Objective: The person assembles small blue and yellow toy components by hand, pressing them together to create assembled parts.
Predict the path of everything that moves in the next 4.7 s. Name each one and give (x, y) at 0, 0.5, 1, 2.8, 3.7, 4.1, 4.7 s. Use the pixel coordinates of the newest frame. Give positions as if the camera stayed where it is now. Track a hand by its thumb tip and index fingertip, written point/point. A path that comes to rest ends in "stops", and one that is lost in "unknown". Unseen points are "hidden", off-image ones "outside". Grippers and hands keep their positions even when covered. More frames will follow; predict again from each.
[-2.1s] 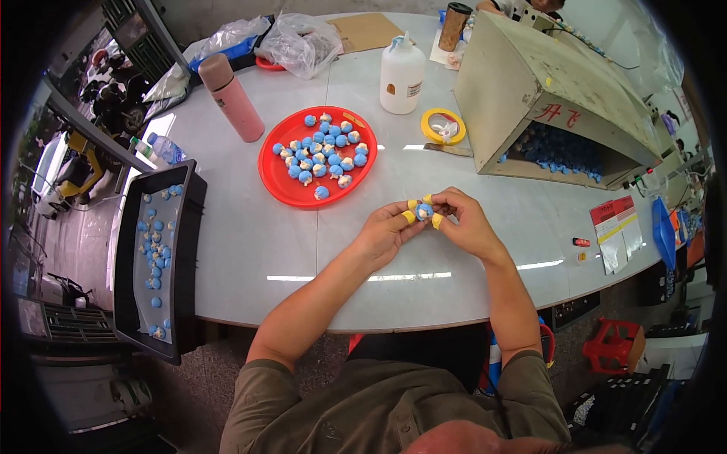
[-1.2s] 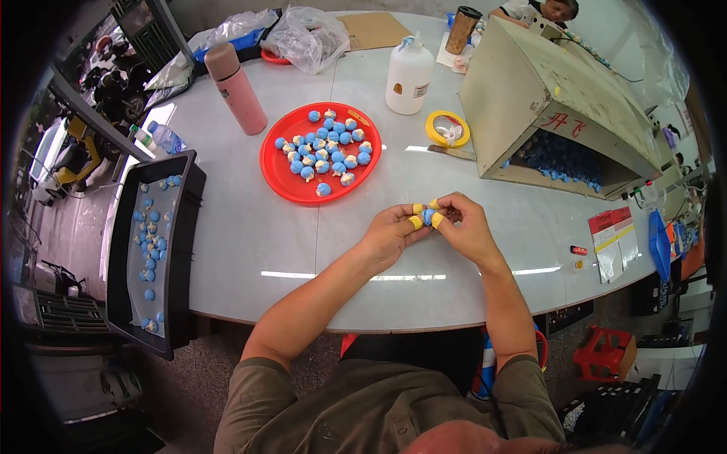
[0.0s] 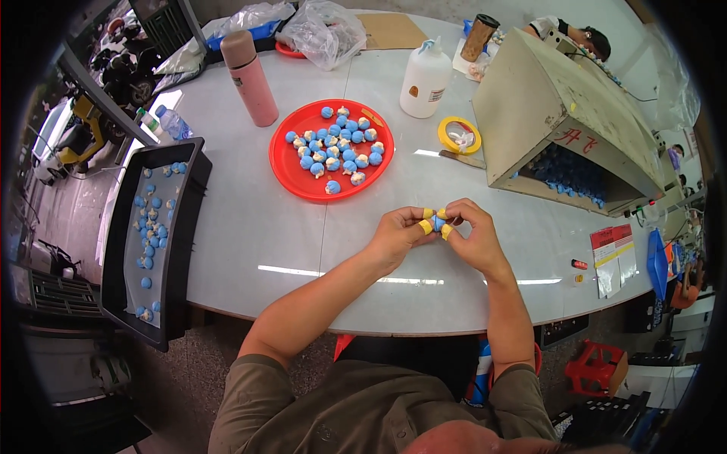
left hand: (430, 220)/(436, 215) (432, 222)/(435, 217) (430, 222)/(434, 217) (424, 212)/(426, 219) (440, 209)/(438, 217) (441, 212)/(439, 220) (428, 219)/(431, 222)
right hand: (450, 227)/(448, 215) (450, 227)/(448, 217) (445, 225)/(447, 215) (434, 213)/(437, 225) (449, 210)/(451, 222) (449, 213)/(452, 227) (439, 218)/(442, 230)

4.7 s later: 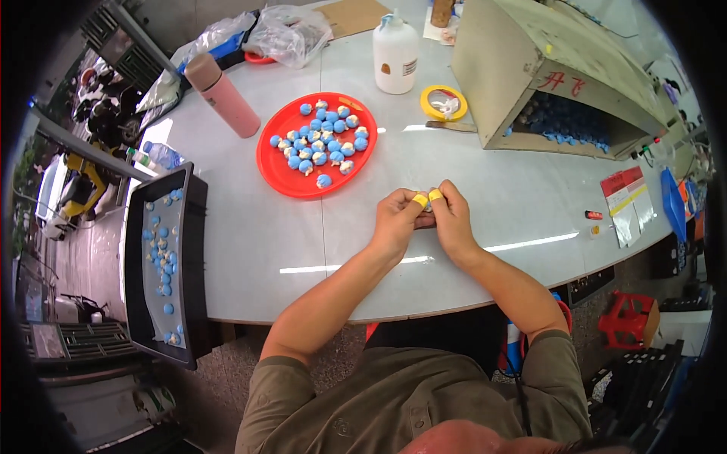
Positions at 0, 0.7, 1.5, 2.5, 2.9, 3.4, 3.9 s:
small blue and cream toy head: (427, 205) (422, 187) (421, 199) stops
left hand: (425, 196)/(429, 198) (416, 184)/(417, 179) (415, 203)/(418, 195) stops
right hand: (436, 192)/(442, 204) (431, 188)/(431, 185) (436, 202)/(429, 197) stops

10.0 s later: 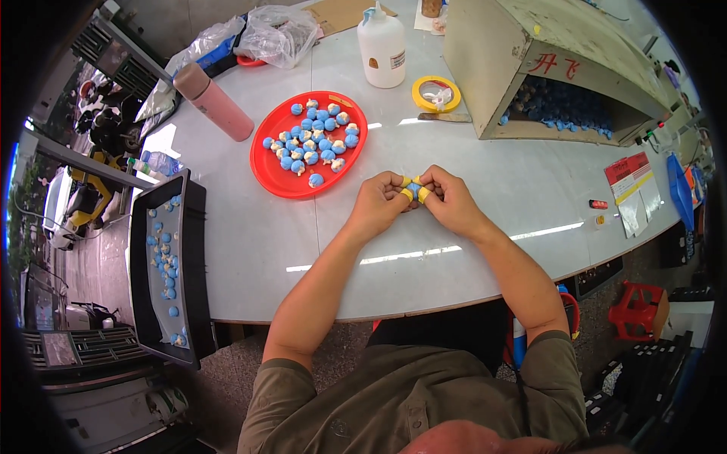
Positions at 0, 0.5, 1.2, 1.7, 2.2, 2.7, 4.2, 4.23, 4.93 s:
small blue and cream toy head: (413, 190) (414, 190) (414, 189) (412, 187) (382, 158) hidden (409, 187) (409, 188) (414, 192)
small glue squeeze bottle: hidden hidden hidden hidden hidden hidden (603, 221) (599, 218) (458, 180)
left hand: (411, 190)/(412, 185) (410, 191)/(411, 185) (407, 190)/(409, 179) (403, 181)/(410, 176) (378, 158)/(387, 153) (353, 159)/(379, 156) (413, 185)/(412, 177) (414, 186)/(413, 179) (417, 194)/(420, 185)
right hand: (425, 192)/(423, 187) (425, 192)/(423, 188) (424, 189)/(420, 184) (424, 189)/(418, 185) (427, 187)/(422, 176) (491, 132)/(491, 122) (594, 215)/(614, 221) (596, 216)/(614, 222) (448, 187)/(452, 165)

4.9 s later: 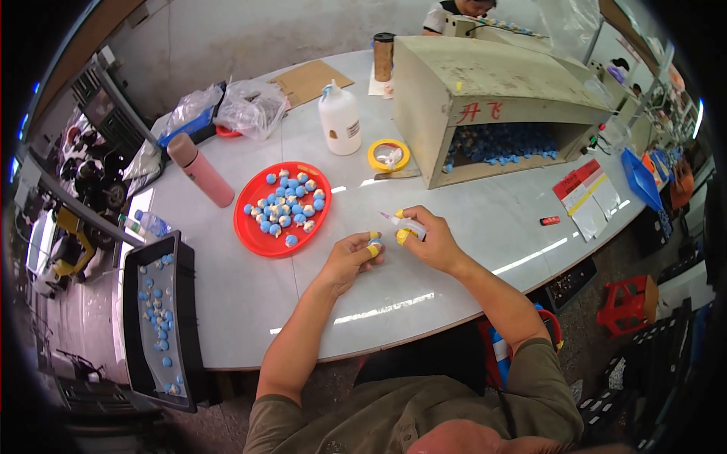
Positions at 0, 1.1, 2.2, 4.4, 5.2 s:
small blue and cream toy head: (375, 244) (385, 260) (383, 256) (376, 250) (374, 248)
small glue squeeze bottle: (410, 227) (410, 255) (410, 261) hidden hidden
left hand: (378, 245)/(380, 237) (387, 260)/(388, 255) (381, 255)/(384, 251) (376, 251)/(377, 243) (377, 248)/(376, 240)
right hand: (402, 235)/(403, 215) (403, 257)/(402, 246) (399, 263)/(402, 252) (490, 161)/(491, 153) (468, 179)/(468, 169)

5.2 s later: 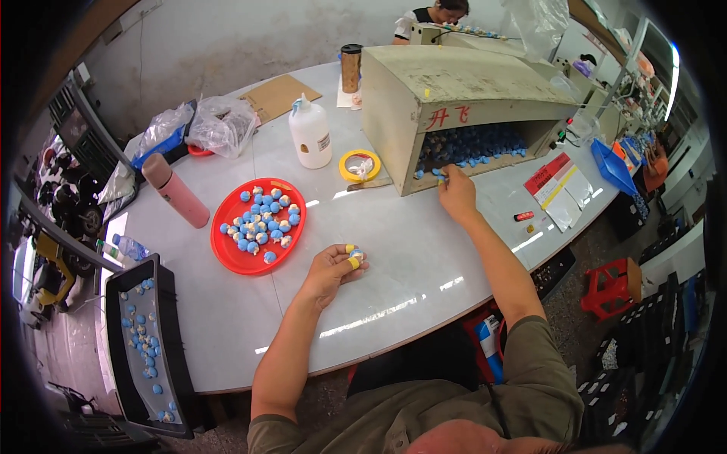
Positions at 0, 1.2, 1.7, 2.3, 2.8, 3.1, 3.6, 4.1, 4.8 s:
small blue plastic toy piece: (440, 173) (367, 245) (368, 246) (367, 247) (367, 248) (367, 246) hidden hidden hidden
left hand: (360, 256)/(358, 249) (357, 249)/(360, 242) (358, 250)/(361, 243) (359, 250)/(361, 243) (360, 251)/(362, 245) (359, 250)/(361, 243) (355, 246)/(365, 244) (345, 247)/(349, 249) (360, 248)/(366, 250)
right hand: (445, 183)/(444, 173) (373, 249)/(370, 237) (375, 250)/(370, 238) (375, 249)/(371, 239) (376, 247)/(372, 238) (376, 247)/(372, 237) (369, 246)/(373, 247) (352, 242)/(361, 252) (368, 240)/(376, 253)

